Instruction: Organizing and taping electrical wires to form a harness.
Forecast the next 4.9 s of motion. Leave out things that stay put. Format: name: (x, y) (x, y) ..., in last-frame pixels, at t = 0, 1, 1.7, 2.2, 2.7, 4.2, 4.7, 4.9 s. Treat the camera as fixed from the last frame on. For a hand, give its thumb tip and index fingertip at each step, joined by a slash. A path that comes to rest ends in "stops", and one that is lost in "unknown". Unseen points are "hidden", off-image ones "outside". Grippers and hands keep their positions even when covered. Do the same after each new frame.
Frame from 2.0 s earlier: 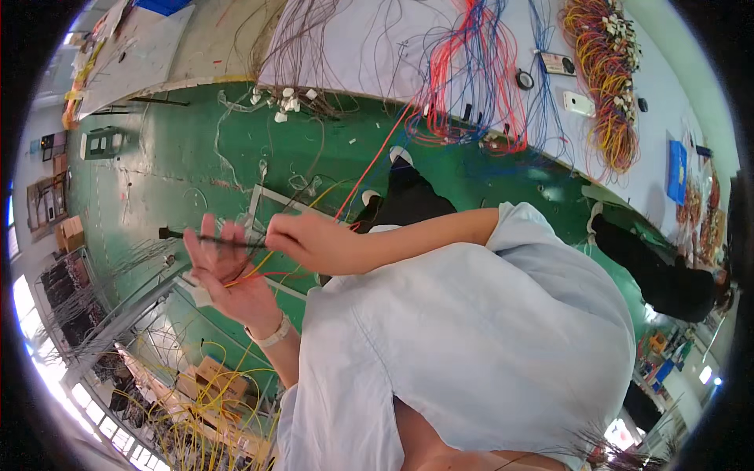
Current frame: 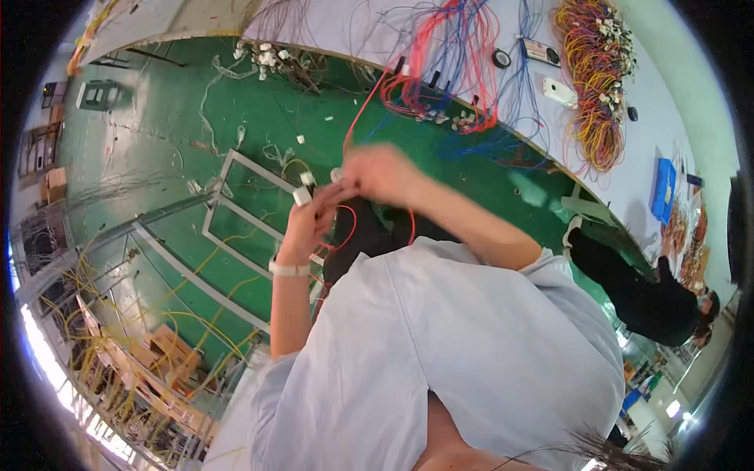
multicolored wire harness with white connectors: (320, 200) (198, 282) (167, 290) (334, 172) (392, 249) (160, 250) (190, 261) (214, 219)
left hand: (323, 188)/(341, 185) (155, 296)/(164, 290) (136, 305)/(142, 303) (315, 157)/(330, 164) (364, 259)/(411, 276) (157, 238)/(154, 226) (192, 240)/(199, 232) (216, 202)/(232, 190)
right hand: (361, 178)/(363, 185) (573, 204)/(572, 207) (567, 114)/(565, 114) (379, 33)/(370, 28) (278, 174)/(256, 146) (154, 238)/(146, 231) (128, 170)/(138, 171) (196, 136)/(203, 143)

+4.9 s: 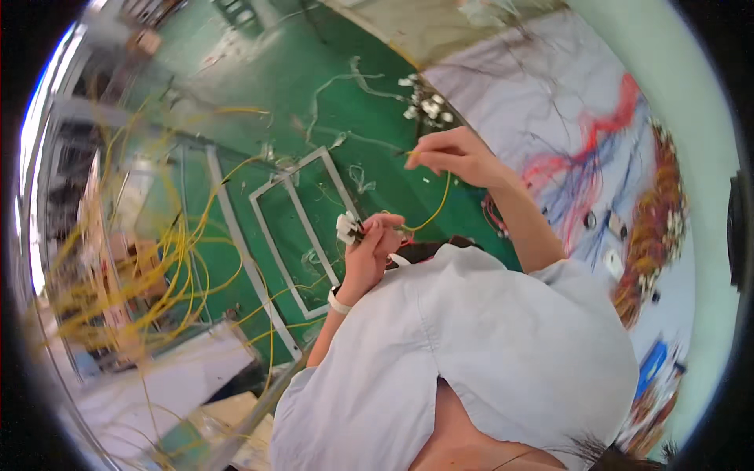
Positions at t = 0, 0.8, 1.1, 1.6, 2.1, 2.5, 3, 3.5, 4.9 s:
multicolored wire harness with white connectors: (377, 235) (524, 222) (545, 232) (535, 238) (501, 251) (459, 279) (444, 343) (470, 345) (462, 350)
roll of black electrical tape: (590, 220) (590, 220) (590, 220) (590, 220) (588, 218) (553, 219) (459, 309) (440, 287) (460, 311)
left hand: (377, 220)/(397, 220) (532, 225)/(533, 222) (551, 233)/(549, 233) (535, 222)/(540, 230) (502, 225)/(505, 229) (455, 259)/(462, 254) (447, 335)/(453, 327) (469, 333)/(473, 327) (462, 349)/(473, 348)
right hand: (426, 169)/(420, 175) (547, 232)/(543, 227) (556, 244)/(552, 237) (546, 232)/(554, 239) (582, 221)/(590, 218) (553, 217)/(549, 219) (445, 300)/(450, 303) (433, 273)/(423, 290) (456, 292)/(454, 310)

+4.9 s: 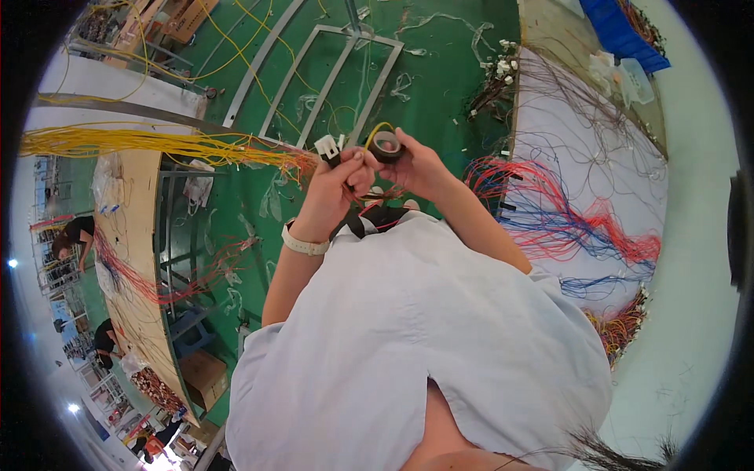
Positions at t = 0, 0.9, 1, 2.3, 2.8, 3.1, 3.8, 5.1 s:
multicolored wire harness with white connectors: (353, 174) (347, 185) (350, 188) (352, 186) (344, 181) (345, 178) (377, 165) (316, 185)
roll of black electrical tape: (386, 145) (369, 159) (369, 163) (390, 171) (367, 144) (380, 155) (400, 155) (549, 282)
left hand: (358, 153)/(369, 162) (342, 167)/(360, 187) (347, 172)/(369, 192) (359, 169)/(364, 186) (361, 162)/(363, 163) (364, 164)/(372, 177) (386, 166)/(389, 163) (304, 164)/(331, 149)
right hand: (399, 130)/(382, 145) (381, 163)/(352, 158) (384, 165)/(351, 155) (395, 187)/(369, 168) (389, 176)/(390, 113) (403, 170)/(377, 117) (398, 160)/(396, 147) (345, 177)/(347, 178)

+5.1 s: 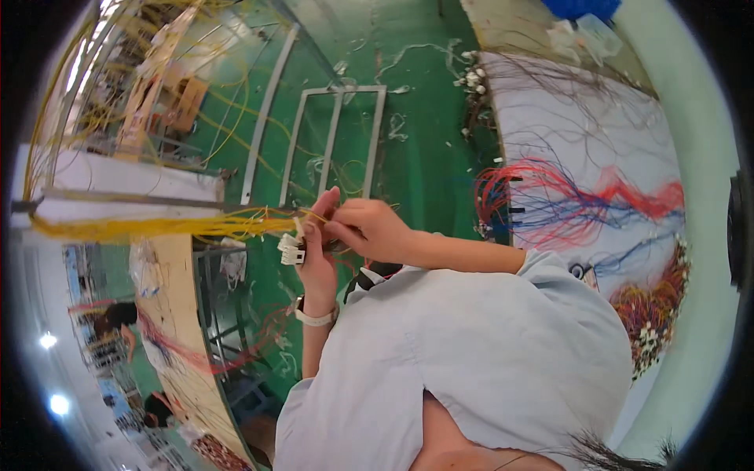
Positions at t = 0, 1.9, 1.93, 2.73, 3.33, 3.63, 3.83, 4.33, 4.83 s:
multicolored wire harness with white connectors: (316, 235) (379, 193) (380, 193) (309, 146) (302, 149) (344, 164) (333, 162) (359, 135) (379, 91)
right hand: (338, 224)/(340, 225) (377, 116)/(363, 119) (378, 109)/(366, 112) (371, 226)/(378, 228) (375, 181)/(382, 151) (354, 169)/(355, 159) (372, 167)/(374, 161) (380, 162)/(379, 159) (398, 178)/(403, 125)

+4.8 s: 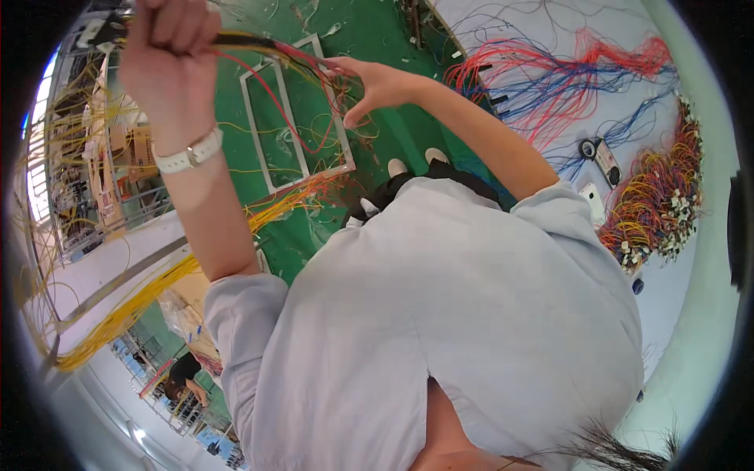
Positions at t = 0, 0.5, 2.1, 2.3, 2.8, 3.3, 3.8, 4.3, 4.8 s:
multicolored wire harness with white connectors: (265, 49) (267, 58) (210, 55) (221, 58) (365, 64) (332, 63) (329, 67) (308, 65) (316, 67)
right hand: (346, 122)/(326, 66) (311, 106)/(321, 91) (356, 63)/(364, 77) (443, 16)/(447, 30) (337, 15)/(330, 23) (380, 70)/(381, 45) (425, 24)/(433, 37) (325, 138)/(331, 140) (346, 119)/(342, 103)

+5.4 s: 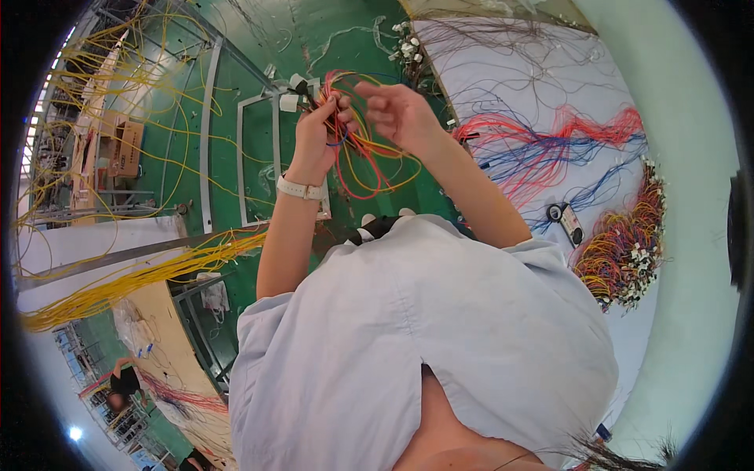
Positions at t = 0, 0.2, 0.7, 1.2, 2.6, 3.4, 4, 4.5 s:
multicolored wire harness with white connectors: (353, 132) (355, 144) (358, 159) (347, 157) (564, 225) (580, 283) hidden hidden
left hand: (334, 97)/(340, 97) (342, 101)/(348, 101) (343, 115)/(352, 113) (335, 122)/(341, 122) (573, 230)/(583, 233) (249, 118)/(241, 109) unknown
right hand: (383, 90)/(358, 98) (371, 106)/(358, 119) (358, 136)/(349, 116) (347, 151)/(350, 143) (531, 251)/(541, 245) (527, 207)/(520, 204) (359, 109)/(354, 86) (425, 119)/(427, 98)

